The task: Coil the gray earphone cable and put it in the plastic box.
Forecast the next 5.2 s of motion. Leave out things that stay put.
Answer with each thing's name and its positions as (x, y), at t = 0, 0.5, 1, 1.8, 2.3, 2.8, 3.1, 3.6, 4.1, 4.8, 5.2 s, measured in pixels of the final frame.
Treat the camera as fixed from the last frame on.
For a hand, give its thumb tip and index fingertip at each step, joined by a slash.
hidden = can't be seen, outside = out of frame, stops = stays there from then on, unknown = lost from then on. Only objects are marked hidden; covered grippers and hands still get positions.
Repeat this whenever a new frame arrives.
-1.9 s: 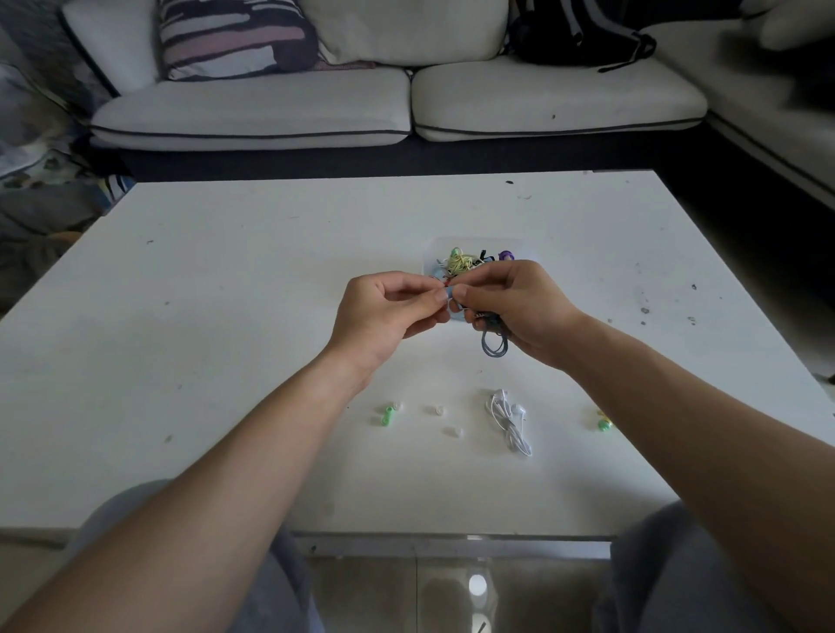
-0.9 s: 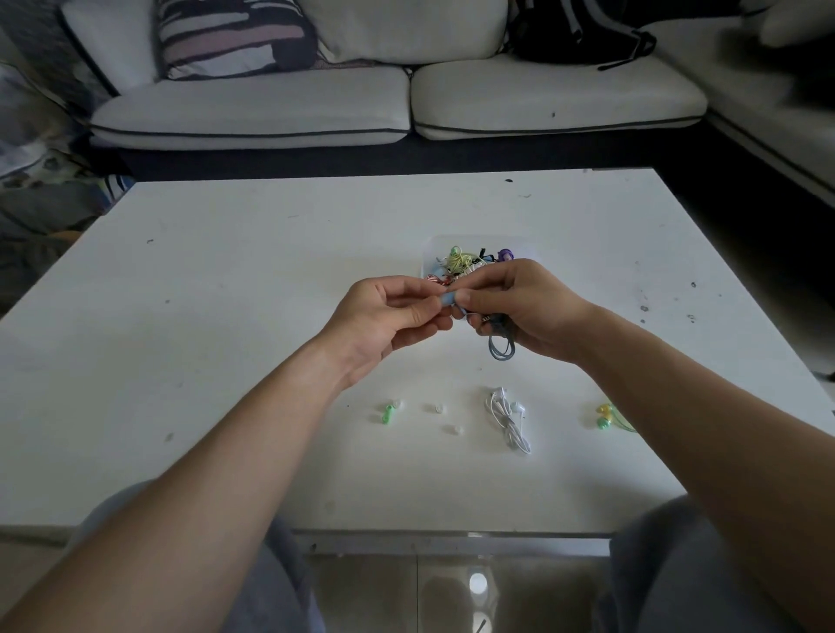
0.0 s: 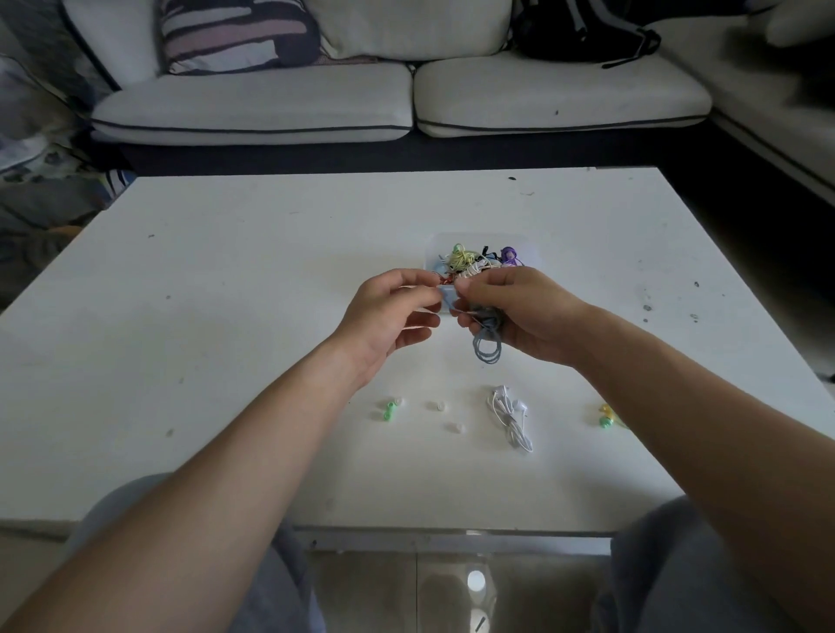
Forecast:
gray-blue earphones: (487, 332) (451, 323) (473, 329) (488, 345) (496, 351) (477, 351) (482, 350) (469, 350) (472, 353) stops
translucent white ear tip: (440, 406) (440, 406) (440, 406) (440, 406) (440, 354) (440, 294) (444, 295) (446, 295) stops
left hand: (436, 293)/(443, 284) (441, 324)/(447, 311) (444, 323)/(445, 301) (440, 406)/(453, 397) (445, 334)/(444, 323) (436, 308)/(441, 288) (437, 305)/(445, 288) (441, 304)/(446, 287) (443, 305)/(447, 288) stops
right hand: (454, 288)/(454, 300) (476, 293)/(478, 269) (469, 275)/(458, 259) (479, 299)/(477, 289) (475, 295)/(470, 287) (465, 297)/(461, 289) (461, 300)/(455, 293) (459, 300)/(452, 295) stops

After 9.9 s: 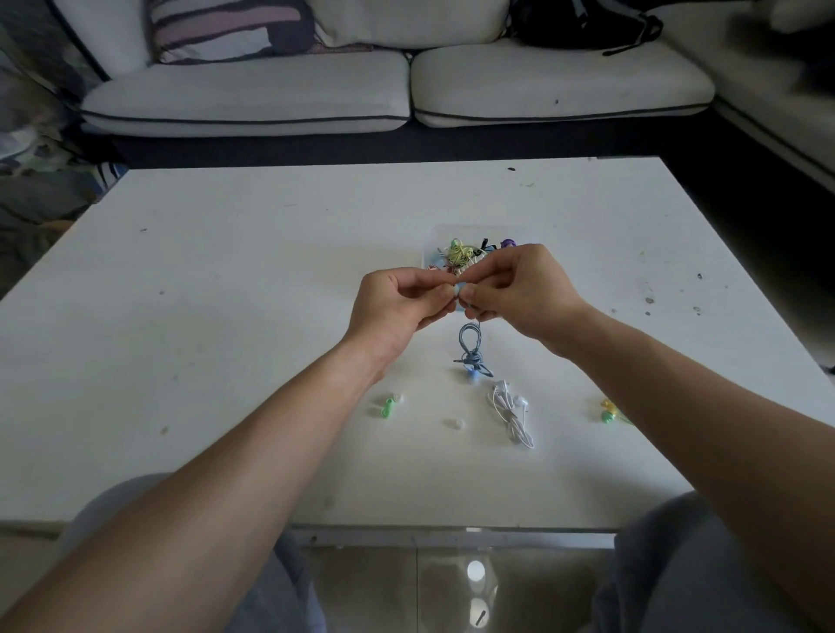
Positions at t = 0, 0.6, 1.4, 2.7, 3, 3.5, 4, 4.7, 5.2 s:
gray-blue earphones: (471, 352) (466, 353) (467, 345) (468, 323) (483, 318) (451, 218) (452, 253) (450, 266) (449, 267)
left hand: (450, 295)/(454, 282) (451, 286)/(454, 273) (446, 280)/(453, 270) (478, 364)/(466, 316) (488, 327)/(482, 310) (451, 235)/(448, 230) (452, 261)/(448, 248) (420, 250)/(429, 238) (413, 253)/(426, 240)
right hand: (464, 293)/(462, 289) (462, 289)/(454, 286) (461, 279)/(460, 274) (483, 259)/(482, 247) (495, 238)/(494, 228) (511, 193)/(510, 202) (476, 227)/(480, 215) (459, 266)/(449, 256) (437, 262)/(428, 271)

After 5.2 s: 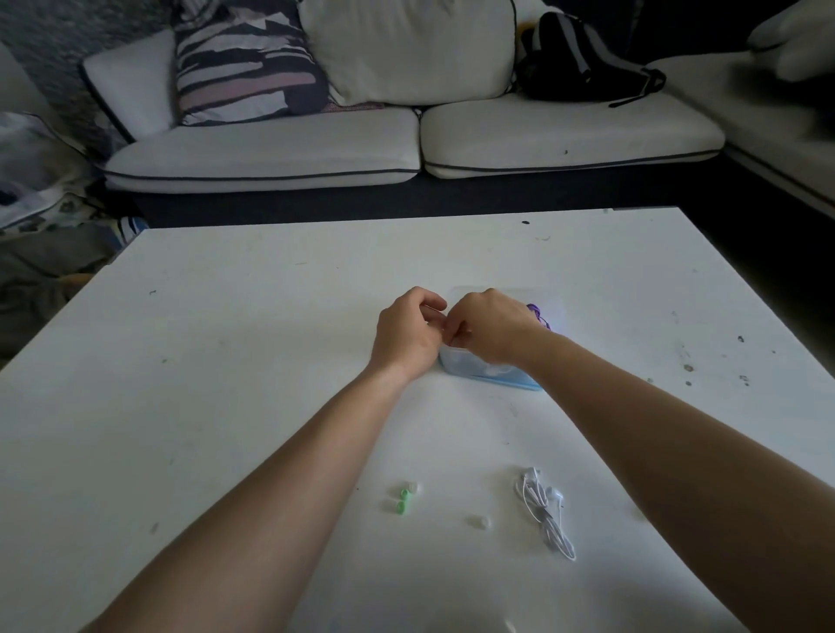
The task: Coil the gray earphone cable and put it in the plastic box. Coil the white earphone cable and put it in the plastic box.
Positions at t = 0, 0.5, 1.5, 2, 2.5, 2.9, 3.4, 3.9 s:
white earphones: (545, 512) (545, 512) (560, 482) (553, 468) (509, 445) (509, 435) (502, 438) (504, 442)
translucent white ear tip: (484, 522) (484, 522) (451, 444) (434, 405) (442, 386) (461, 379) (474, 371) (477, 373)
left hand: (429, 323)/(442, 308) (435, 330)/(452, 320) (481, 510)/(482, 508) (439, 416)/(438, 403) (443, 398)/(446, 389) (466, 397)/(462, 373) (469, 383)/(476, 364) (469, 387)/(477, 366)
right hand: (455, 331)/(445, 340) (519, 320)/(491, 322) (525, 461)/(510, 448) (527, 424)/(522, 424) (513, 382)/(507, 394) (508, 379)/(501, 375) (498, 374)/(496, 372) (498, 376)/(495, 376)

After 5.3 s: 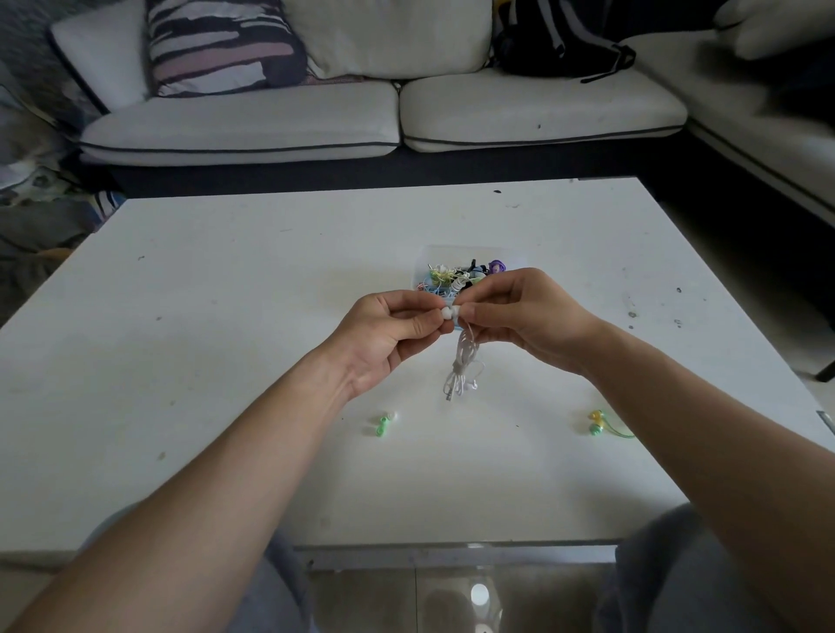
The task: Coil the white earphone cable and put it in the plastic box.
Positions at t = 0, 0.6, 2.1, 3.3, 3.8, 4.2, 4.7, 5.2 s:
white earphones: (461, 363) (461, 364) (482, 345) (464, 387) (464, 382) (451, 365) stops
translucent white ear tip: (446, 313) (447, 314) (479, 259) hidden hidden hidden hidden hidden
translucent white ear tip: (393, 416) (393, 416) hidden hidden hidden (409, 317) (408, 308) (414, 310)
left hand: (443, 319)/(443, 304) (442, 322)/(445, 306) (462, 357)/(482, 349) (403, 430)/(407, 411) (406, 357)/(410, 342) (414, 326)/(411, 312) (404, 320)/(414, 303) (412, 318)/(412, 301)
right hand: (462, 314)/(457, 316) (460, 316)/(456, 318) (482, 266)/(472, 266) (432, 345)/(429, 347) (435, 335)/(430, 339) (437, 316)/(430, 321) (440, 306)/(434, 309) (434, 310)/(430, 314)

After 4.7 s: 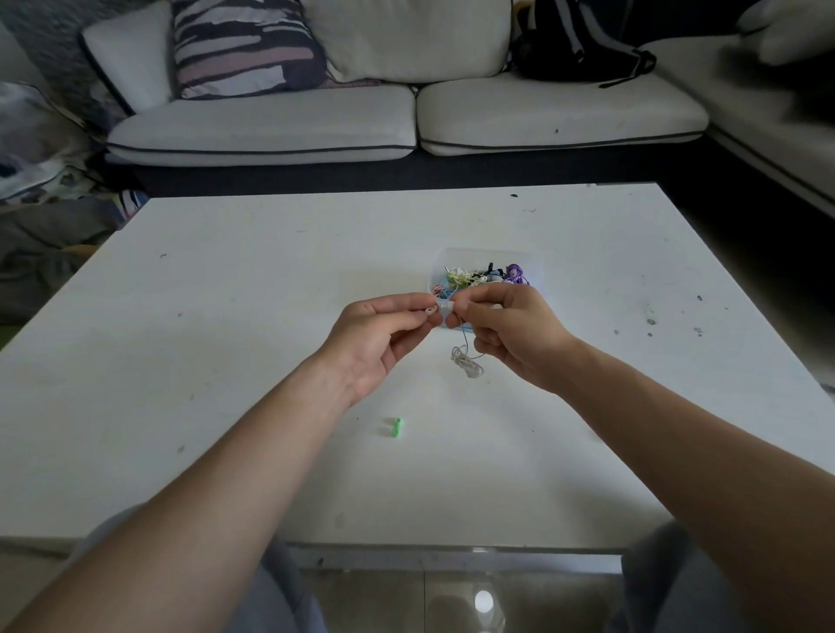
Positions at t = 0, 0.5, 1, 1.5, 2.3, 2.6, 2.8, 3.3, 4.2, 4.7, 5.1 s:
white earphones: (467, 360) (465, 363) (469, 364) (473, 369) (474, 373) (470, 363) (473, 363) (473, 362) (487, 308) (477, 270) (480, 266)
translucent white ear tip: (431, 309) (437, 311) (438, 313) (443, 320) (448, 321) (451, 309) (451, 309) (452, 308) (490, 236) (477, 226) (466, 242)
left hand: (423, 322)/(433, 305) (432, 320)/(432, 302) (432, 319)/(434, 305) (436, 326)/(440, 312) (442, 326)/(444, 313) (444, 310)/(452, 301) (443, 311)/(453, 302) (444, 310)/(454, 301) (462, 299)/(469, 286) (456, 258)/(456, 255) (454, 256)/(449, 255)
right hand: (459, 308)/(454, 311) (454, 312)/(450, 317) (456, 313)/(450, 319) (456, 319)/(452, 323) (461, 322)/(455, 326) (465, 312)/(459, 313) (466, 314)/(462, 314) (466, 313)/(460, 314) (495, 246)/(484, 243) (482, 231)/(480, 235) (469, 239)/(471, 237)

